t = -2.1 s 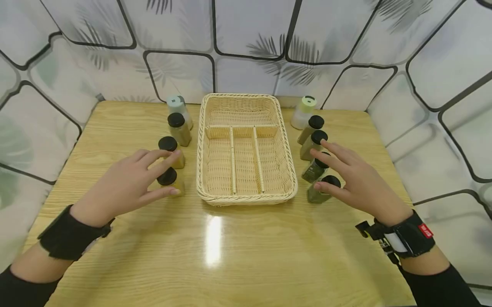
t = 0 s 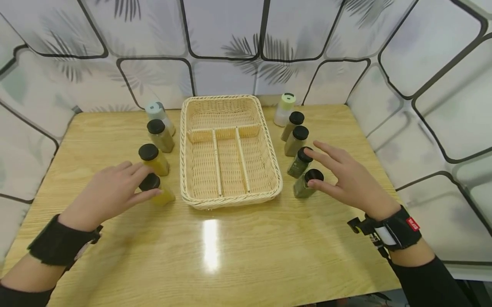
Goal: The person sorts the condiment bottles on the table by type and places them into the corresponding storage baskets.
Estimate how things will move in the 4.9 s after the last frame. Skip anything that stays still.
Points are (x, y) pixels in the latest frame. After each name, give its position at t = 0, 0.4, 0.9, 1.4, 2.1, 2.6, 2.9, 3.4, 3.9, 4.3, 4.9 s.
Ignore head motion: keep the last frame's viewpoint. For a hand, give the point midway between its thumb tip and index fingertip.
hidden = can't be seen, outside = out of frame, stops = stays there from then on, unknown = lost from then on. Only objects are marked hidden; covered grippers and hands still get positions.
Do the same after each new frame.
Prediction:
yellow spice jar with black lid: (158, 189) (156, 188) (156, 191) (155, 192) (153, 193) (153, 193) (153, 192) (158, 189) (165, 184) (175, 178) (187, 176)
left hand: (155, 186) (154, 185) (155, 186) (154, 186) (151, 182) (152, 182) (153, 181) (159, 179) (167, 174) (175, 169) (188, 166)

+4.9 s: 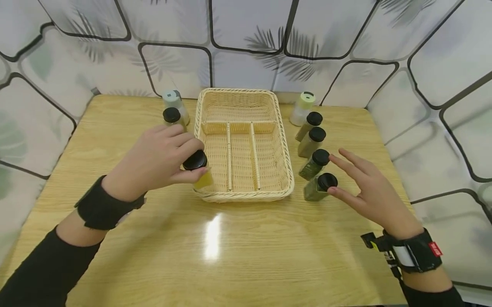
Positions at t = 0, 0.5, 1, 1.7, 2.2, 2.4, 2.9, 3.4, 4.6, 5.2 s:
yellow spice jar with black lid: (199, 169) (205, 166) (207, 165) (210, 166) (212, 168) (213, 169) (213, 171) (215, 173) stops
left hand: (201, 159) (208, 157) (211, 157) (215, 159) (216, 163) (217, 163) (218, 164) (220, 167) (220, 169) (221, 171)

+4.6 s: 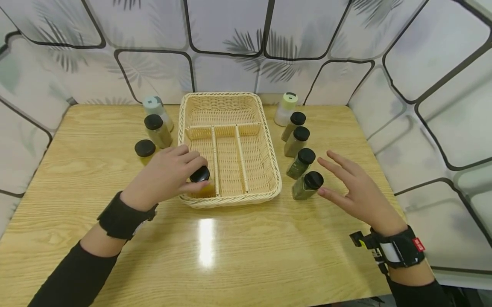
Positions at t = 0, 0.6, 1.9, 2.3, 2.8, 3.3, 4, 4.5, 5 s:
left hand: (206, 174) (208, 176) (147, 150) (146, 150) (152, 148) (156, 150) (156, 149) (155, 150) (154, 153)

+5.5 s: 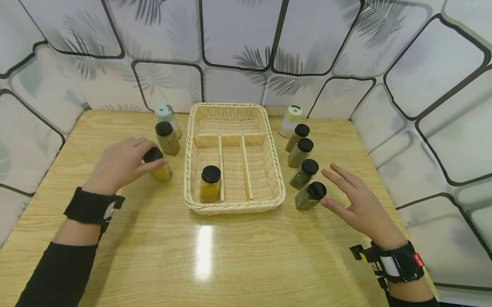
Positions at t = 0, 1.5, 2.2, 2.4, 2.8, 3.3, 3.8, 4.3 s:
yellow spice jar with black lid: (158, 164) (165, 158) (171, 155) (175, 154) (181, 152) (188, 151) (193, 150) (196, 151)
left hand: (161, 158) (168, 154) (177, 149) (181, 147) (187, 146) (195, 145) (198, 144) (202, 144)

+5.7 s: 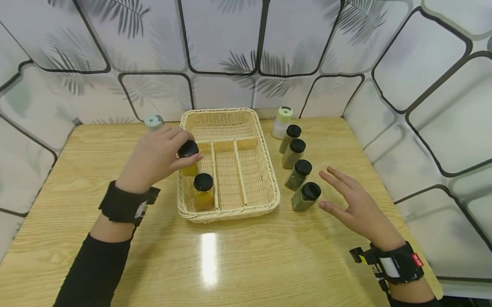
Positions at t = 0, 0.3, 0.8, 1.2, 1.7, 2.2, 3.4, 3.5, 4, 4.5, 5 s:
yellow spice jar with black lid: (189, 158) (191, 158) (191, 160) (192, 160) (193, 160) (193, 160) (197, 162) stops
left hand: (196, 152) (198, 152) (199, 154) (200, 154) (200, 154) (201, 155) (204, 155) stops

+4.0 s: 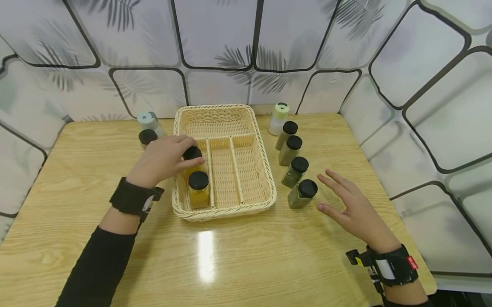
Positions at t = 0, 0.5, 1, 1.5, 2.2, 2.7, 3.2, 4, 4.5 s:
left hand: (199, 156) (198, 157) (199, 157) (201, 156) (193, 155) (184, 157) (174, 161) (170, 167) (166, 168)
right hand: (319, 193) (319, 194) (316, 193) (312, 192) (305, 190) (303, 189) (298, 188) stops

